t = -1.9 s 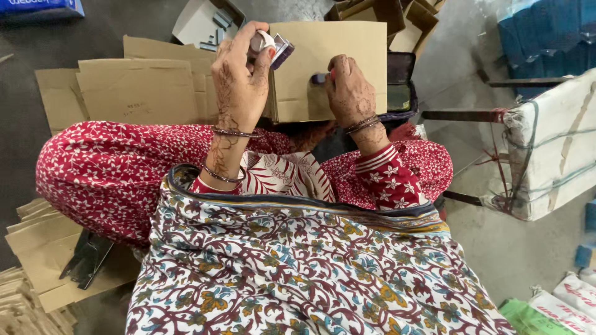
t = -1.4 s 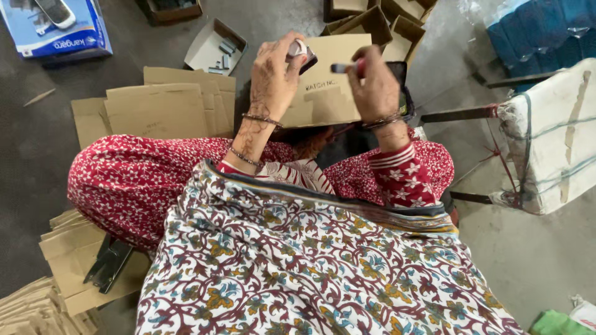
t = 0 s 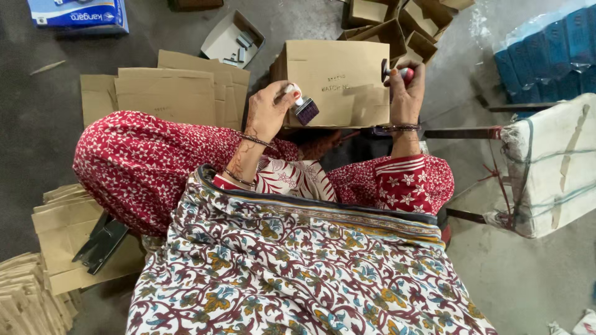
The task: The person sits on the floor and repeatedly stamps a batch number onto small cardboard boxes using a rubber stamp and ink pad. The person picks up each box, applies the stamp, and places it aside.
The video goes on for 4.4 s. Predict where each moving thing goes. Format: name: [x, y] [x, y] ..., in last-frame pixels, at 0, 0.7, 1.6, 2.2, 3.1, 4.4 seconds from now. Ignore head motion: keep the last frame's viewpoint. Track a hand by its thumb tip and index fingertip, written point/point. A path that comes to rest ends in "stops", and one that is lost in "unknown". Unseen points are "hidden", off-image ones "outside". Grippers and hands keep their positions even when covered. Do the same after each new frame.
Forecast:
white number stamp with purple base: [302, 104] [286, 88] [243, 69] [272, 61] [333, 68] [243, 75]
red-handled rubber stamp: [397, 73] [417, 48] [343, 86] [330, 93] [408, 81] [372, 31]
flat brown cardboard box blank: [337, 84] [329, 68] [160, 96] stops
flat brown cardboard box blank: hidden hidden [335, 85] [335, 85] [335, 85] [284, 48]
left hand: [297, 92]/[292, 85] [278, 74]/[275, 68] [236, 59]/[225, 50] [269, 54]/[261, 43] [337, 71]/[336, 48] [230, 55]/[228, 51]
right hand: [392, 65]/[399, 62] [416, 42]/[420, 39] [345, 87]/[350, 76] [334, 90]/[337, 83] [405, 78]/[417, 74] [372, 25]/[376, 23]

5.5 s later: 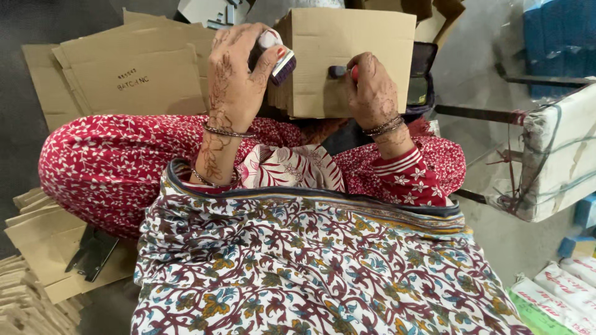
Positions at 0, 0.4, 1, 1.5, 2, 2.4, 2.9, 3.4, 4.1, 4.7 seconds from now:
white number stamp with purple base: [277, 58] [293, 46] [350, 53] [321, 16] [304, 82] [306, 74] [153, 37] [276, 51] [306, 44] [353, 53]
red-handled rubber stamp: [346, 73] [339, 68] [434, 66] [430, 61] [413, 50] [456, 47] outside [365, 54] [341, 65] [437, 71]
flat brown cardboard box blank: [351, 64] [351, 64] [351, 64] [351, 64] [350, 61] [354, 59] [180, 15] [146, 56] stops
left hand: [284, 46]/[267, 31] [302, 38]/[286, 17] [348, 61]/[357, 35] [312, 4]/outside [302, 66]/[293, 56] [299, 58]/[295, 49] [133, 12]/[115, 2] [272, 41]/[261, 23] [310, 40]/[300, 14] [350, 61]/[357, 37]
right hand: [347, 73]/[353, 65] [341, 66]/[347, 60] [428, 60]/[442, 58] [424, 56]/[434, 51] [407, 49]/[416, 40] [458, 46]/[461, 39] outside [361, 56]/[372, 46] [344, 63]/[351, 54] [433, 65]/[445, 62]

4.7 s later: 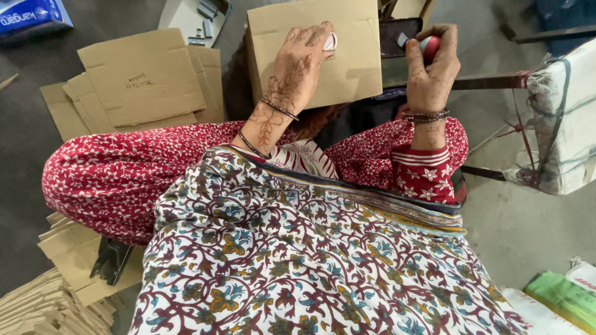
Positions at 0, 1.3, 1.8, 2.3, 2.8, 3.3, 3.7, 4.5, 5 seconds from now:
white number stamp with purple base: [329, 43] [283, 78] [168, 69] [221, 56] [249, 57] [327, 32] [335, 37] [287, 74] [293, 78]
red-handled rubber stamp: [419, 46] [434, 20] outside [338, 43] [322, 57] [405, 31] [420, 50] [390, 26] [402, 24]
flat brown cardboard box blank: [316, 56] [330, 41] [187, 20] [138, 93] stops
flat brown cardboard box blank: hidden hidden [317, 55] [317, 55] [317, 55] [317, 55] [317, 55] [320, 49] [326, 46]
left hand: [328, 51]/[329, 26] [274, 64]/[268, 57] [145, 54]/[140, 50] [219, 53]/[204, 38] [252, 55]/[235, 33] [326, 35]/[332, 10] [319, 44]/[336, 19] [279, 60]/[270, 48] [283, 62]/[274, 53]
right hand: [414, 39]/[425, 34] [440, 16]/[443, 13] outside [335, 42]/[344, 32] [325, 57]/[330, 48] [400, 27]/[414, 20] [414, 44]/[427, 42] [383, 21]/[393, 9] [395, 21]/[404, 11]

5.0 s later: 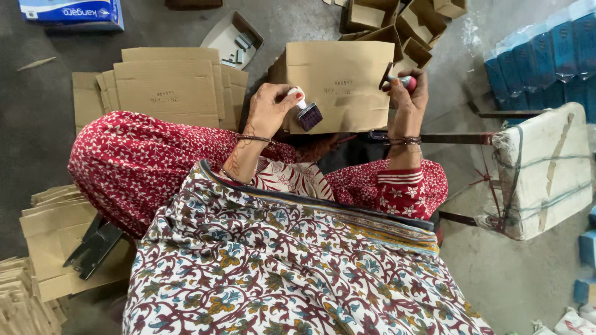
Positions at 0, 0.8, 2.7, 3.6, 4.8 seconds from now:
white number stamp with purple base: [305, 109] [187, 67] [394, 118] [298, 50] [333, 75]
red-handled rubber stamp: [399, 81] [366, 57] [448, 114] [372, 98] [393, 88]
flat brown cardboard box blank: [339, 87] [150, 93] stops
left hand: [300, 93]/[292, 86] [179, 55]/[167, 45] [401, 115]/[405, 112] [289, 48]/[285, 30] [333, 77]/[338, 58]
right hand: [395, 78]/[402, 72] [358, 51]/[364, 41] [456, 93]/[464, 95] [371, 97]/[379, 92] [393, 85]/[403, 82]

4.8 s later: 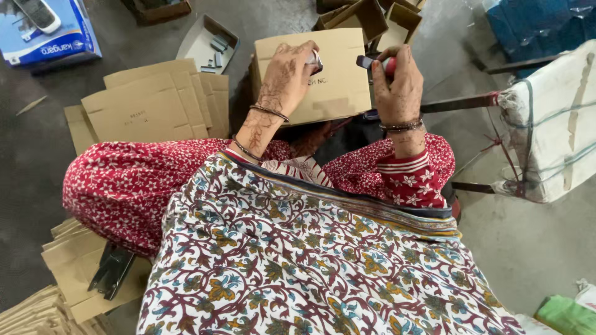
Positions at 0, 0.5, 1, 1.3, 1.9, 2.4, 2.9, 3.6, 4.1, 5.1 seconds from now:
white number stamp with purple base: [313, 61] [318, 62] [277, 95] [284, 104] [283, 109] [210, 89] [168, 90] [252, 96] [282, 70] [291, 44]
red-handled rubber stamp: [378, 64] [403, 65] [373, 60] [381, 58] [398, 64] [333, 22] [313, 30] [320, 89] [336, 68] [394, 79]
flat brown cardboard box blank: [313, 77] [313, 77] [313, 77] [318, 75] [318, 75] [242, 53] [171, 103] stops
left hand: [314, 64]/[315, 43] [312, 69]/[320, 52] [264, 78]/[260, 73] [275, 90]/[274, 89] [278, 97]/[272, 89] [195, 79]/[189, 72] [154, 82]/[143, 82] [246, 91]/[234, 81] [287, 66]/[278, 49] [283, 31]/[277, 19]
right hand: [378, 61]/[387, 56] [398, 59]/[408, 56] [370, 53]/[373, 50] [377, 51]/[380, 47] [397, 61]/[402, 57] [331, 20]/[336, 14] [310, 26]/[313, 21] [322, 87]/[326, 81] [336, 67]/[343, 60] [388, 75]/[396, 73]

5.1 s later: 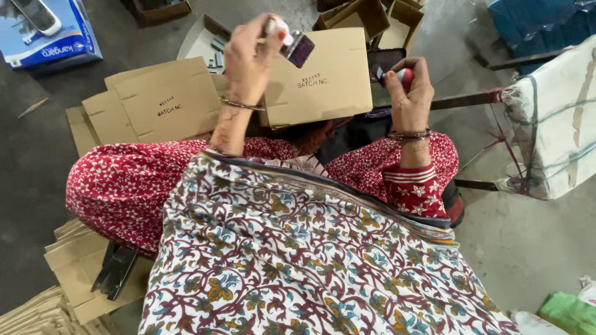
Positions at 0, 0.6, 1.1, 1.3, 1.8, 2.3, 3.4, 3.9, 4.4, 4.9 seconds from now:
white number stamp with purple base: [292, 43] [285, 105] [294, 103] [273, 94] [158, 93] [262, 74] [327, 65] [314, 48] [289, 102] [289, 98]
red-handled rubber stamp: [396, 76] [379, 59] [398, 49] [384, 35] [230, 40] [325, 78] [399, 78] [403, 75] [372, 60] [402, 49]
flat brown cardboard box blank: [317, 78] [320, 74] [325, 73] [306, 66] [151, 102] [104, 109] stops
left hand: [283, 30]/[277, 18] [278, 88]/[275, 86] [284, 88]/[280, 84] [261, 75]/[258, 72] [145, 66]/[138, 76] [263, 66]/[251, 54] [327, 72]/[330, 52] [317, 44]/[314, 29] [284, 84]/[279, 81] [282, 78]/[281, 77]
right hand: [390, 72]/[398, 71] [375, 56]/[379, 53] [396, 45]/[400, 42] [381, 30]/[385, 26] [220, 33]/[222, 28] [324, 77]/[328, 70] [394, 73]/[404, 71] [400, 69]/[407, 68] [367, 55]/[371, 49] [402, 45]/[404, 44]

